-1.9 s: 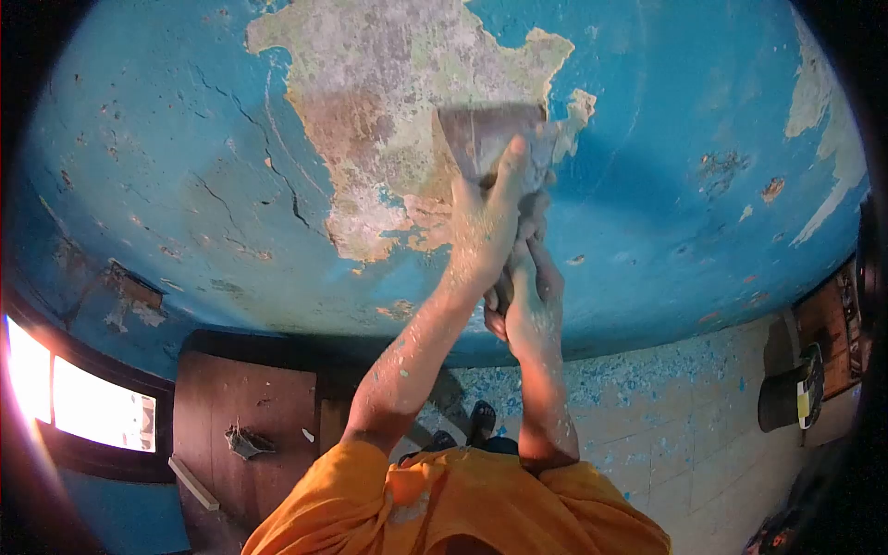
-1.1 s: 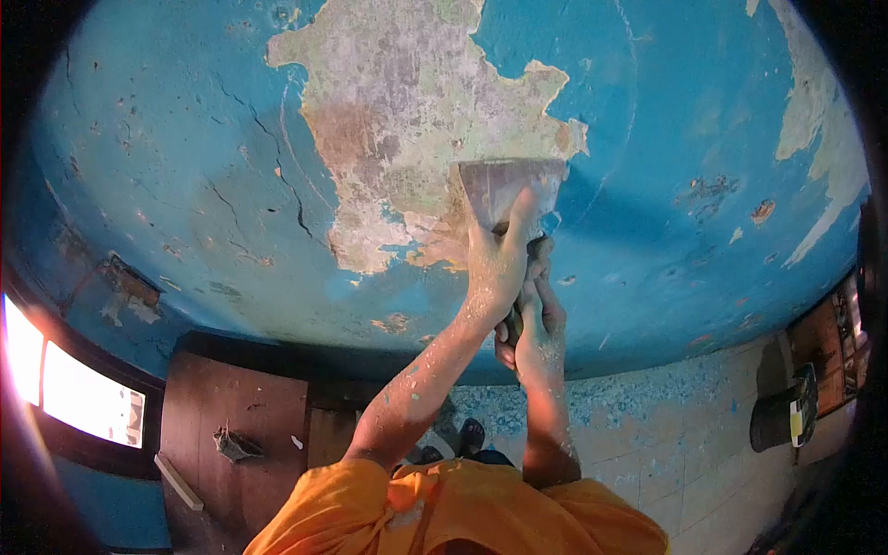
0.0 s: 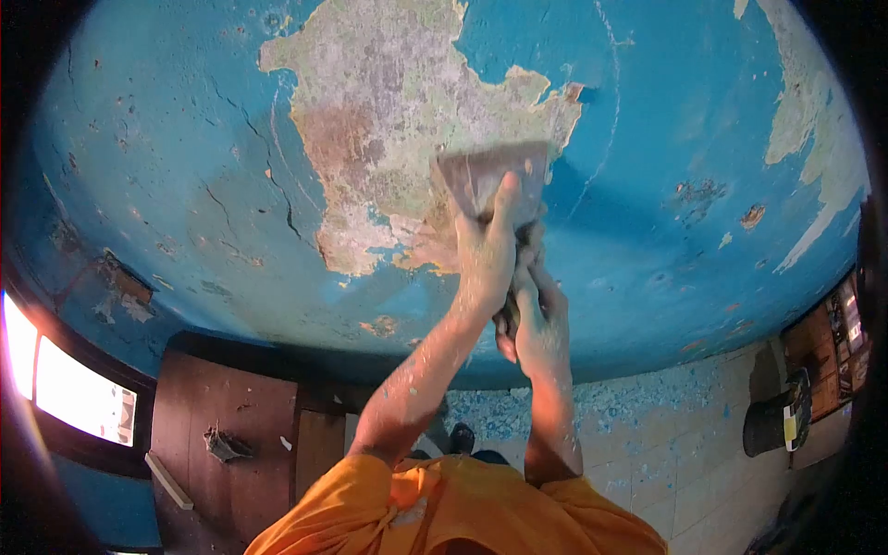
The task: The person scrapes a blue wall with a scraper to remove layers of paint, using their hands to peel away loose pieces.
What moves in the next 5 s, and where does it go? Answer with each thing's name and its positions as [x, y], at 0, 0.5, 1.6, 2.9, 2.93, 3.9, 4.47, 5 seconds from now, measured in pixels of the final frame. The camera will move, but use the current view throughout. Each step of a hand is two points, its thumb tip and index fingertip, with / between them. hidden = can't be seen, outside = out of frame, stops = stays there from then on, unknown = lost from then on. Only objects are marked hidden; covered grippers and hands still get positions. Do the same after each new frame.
wide metal scraper with dark handle: [499, 208] [501, 161] [551, 136] [632, 164] [638, 161] [619, 125] [542, 225] [522, 157]
left hand: [514, 158]/[529, 178] [516, 129]/[533, 163] [571, 106]/[565, 127] [636, 105]/[658, 149] [643, 106]/[660, 149] [625, 108]/[628, 142] [553, 211]/[548, 219] [536, 150]/[504, 138]
right hand: [525, 258]/[503, 252] [526, 230]/[501, 223] [564, 209]/[537, 195] [630, 231]/[613, 215] [635, 229]/[617, 214] [668, 202]/[663, 175] unknown

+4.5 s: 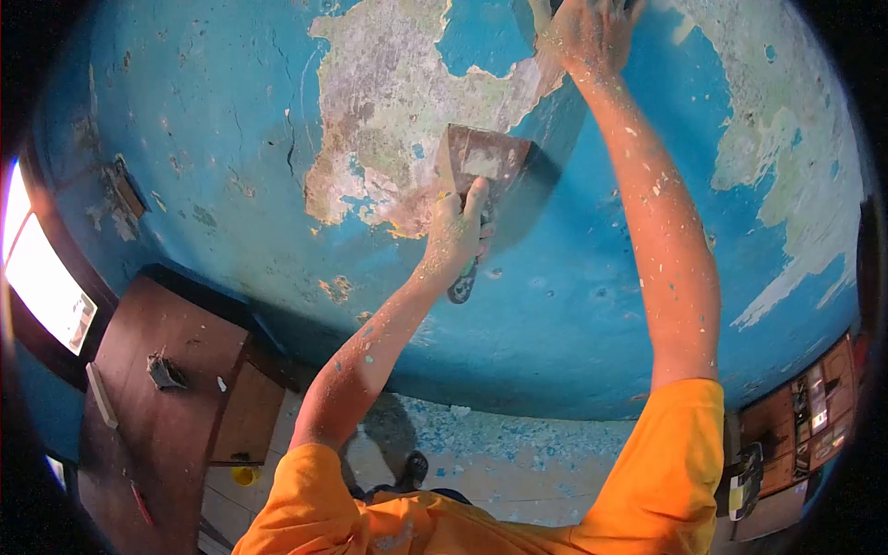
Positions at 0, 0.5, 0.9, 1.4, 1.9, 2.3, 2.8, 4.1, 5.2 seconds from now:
wide metal scraper with dark handle: [480, 191] [470, 132] [494, 97] [442, 149] [442, 73] [422, 22] [420, 36] [499, 133] [513, 89]
left hand: [487, 176]/[488, 192] [477, 123]/[462, 120] [495, 101]/[493, 92] [454, 129]/[447, 149] [448, 78]/[448, 92] [433, 30]/[435, 44] [424, 20]/[418, 12] outside outside
right hand: outside outside outside outside outside outside outside [485, 175]/[506, 139] [494, 137]/[517, 111]

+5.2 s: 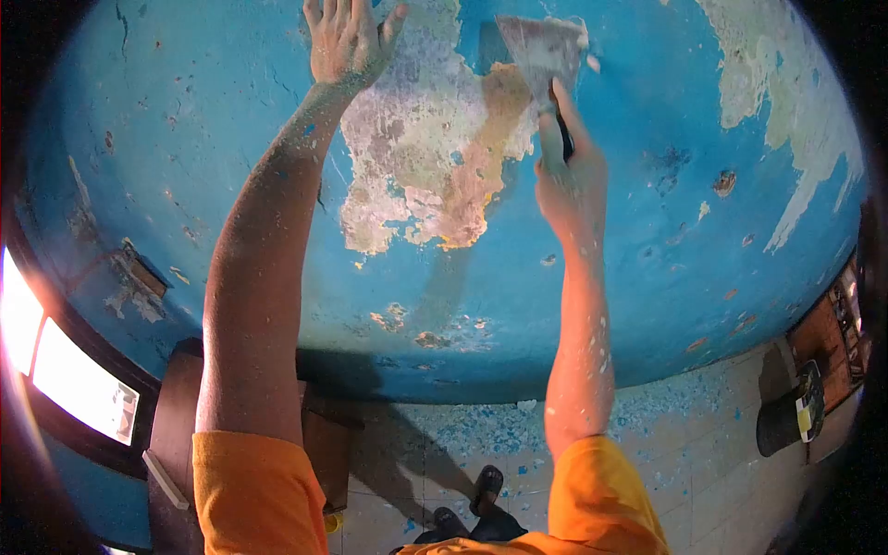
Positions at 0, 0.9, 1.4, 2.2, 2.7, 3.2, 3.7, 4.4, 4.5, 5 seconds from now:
wide metal scraper with dark handle: [547, 78] [507, 168] [513, 151] [551, 112] [557, 42] [550, 62] [482, 128] [440, 112] [504, 110] [483, 96]
left hand: [417, 0]/outside [416, 0]/outside outside outside outside [561, 71]/[532, 74] [492, 130]/[467, 139] [463, 114]/[419, 117] [506, 120]/[461, 122] [487, 106]/[443, 105]
right hand: [543, 127]/[552, 98] [522, 198]/[533, 163] [517, 168]/[534, 138] [559, 139]/[564, 107] [562, 85]/[567, 49] [585, 108]/[593, 72] outside outside stops

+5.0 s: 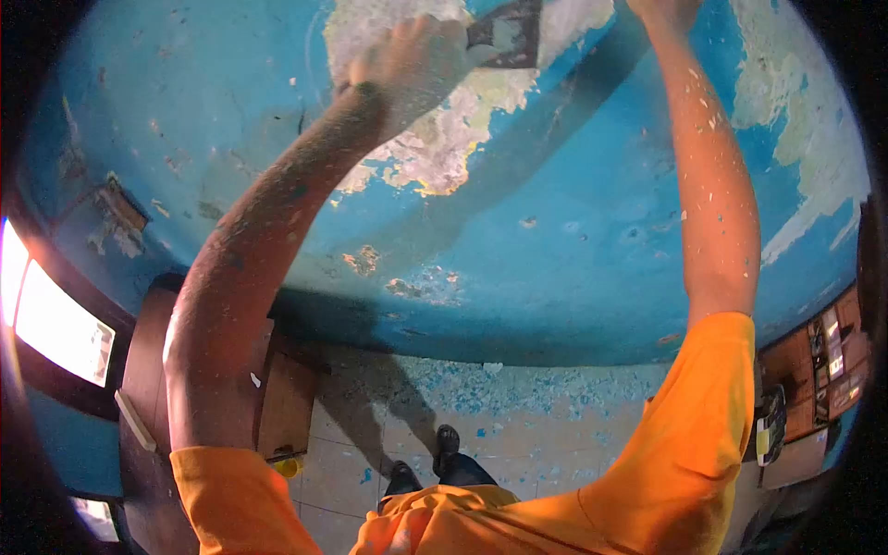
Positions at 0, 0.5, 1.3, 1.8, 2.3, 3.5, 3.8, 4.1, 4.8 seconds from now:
wide metal scraper with dark handle: [479, 42] [489, 35] [480, 36] [550, 53] [544, 46] [493, 45] [533, 48] [491, 35] [540, 48]
left hand: [482, 52]/[437, 47] [501, 36]/[455, 35] [514, 48]/[461, 45] [541, 57]/[513, 57] [572, 68]/[521, 59] [526, 55]/[468, 57] [544, 54]/[487, 50] [510, 44]/[455, 40] [546, 56]/[494, 56]

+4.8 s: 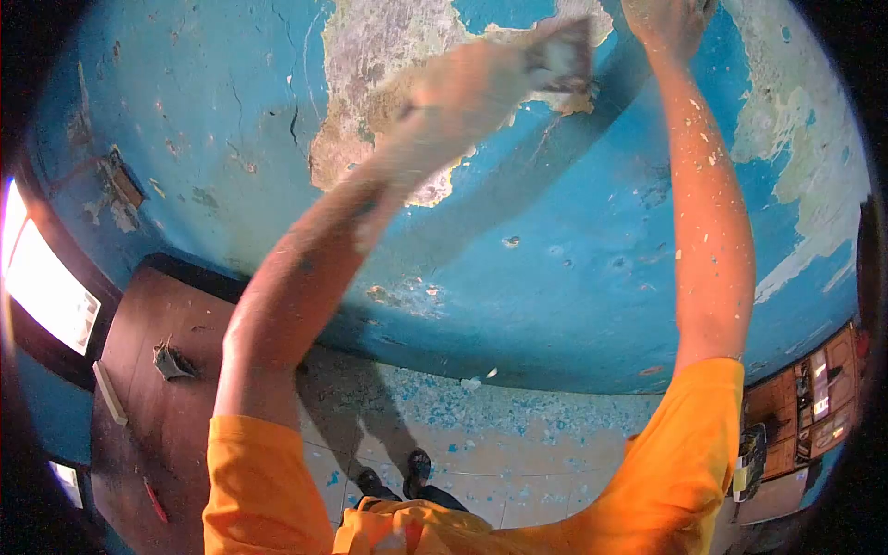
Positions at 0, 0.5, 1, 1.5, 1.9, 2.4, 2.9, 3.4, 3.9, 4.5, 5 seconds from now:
wide metal scraper with dark handle: [533, 64] [499, 36] [546, 56] [591, 118] [560, 135] [558, 28] [531, 134] [532, 37] [517, 126] [551, 129] [566, 110]
left hand: [537, 72]/[486, 70] [522, 52]/[474, 52] [551, 74]/[520, 75] [600, 97]/[566, 83] [532, 17]/outside outside outside outside outside outside outside
right hand: outside outside [561, 84]/[605, 49] [589, 157]/[617, 129] [548, 165]/[583, 124] [543, 99]/[570, 53] [526, 167]/[549, 122] [528, 105]/[548, 60] [509, 160]/[541, 121] [540, 163]/[568, 128] [553, 156]/[574, 122]

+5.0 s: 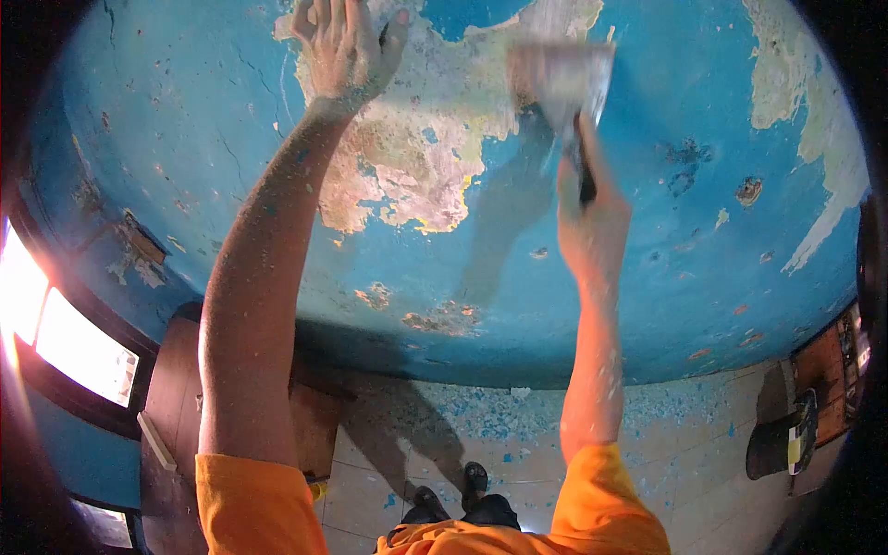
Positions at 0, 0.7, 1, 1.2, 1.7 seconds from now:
wide metal scraper with dark handle: [570, 108] [575, 114] [581, 92] [570, 162] [614, 117]
right hand: [566, 164]/[582, 120] [571, 183]/[588, 131] [575, 159]/[595, 107] [568, 196]/[592, 146] [593, 173]/[617, 134]

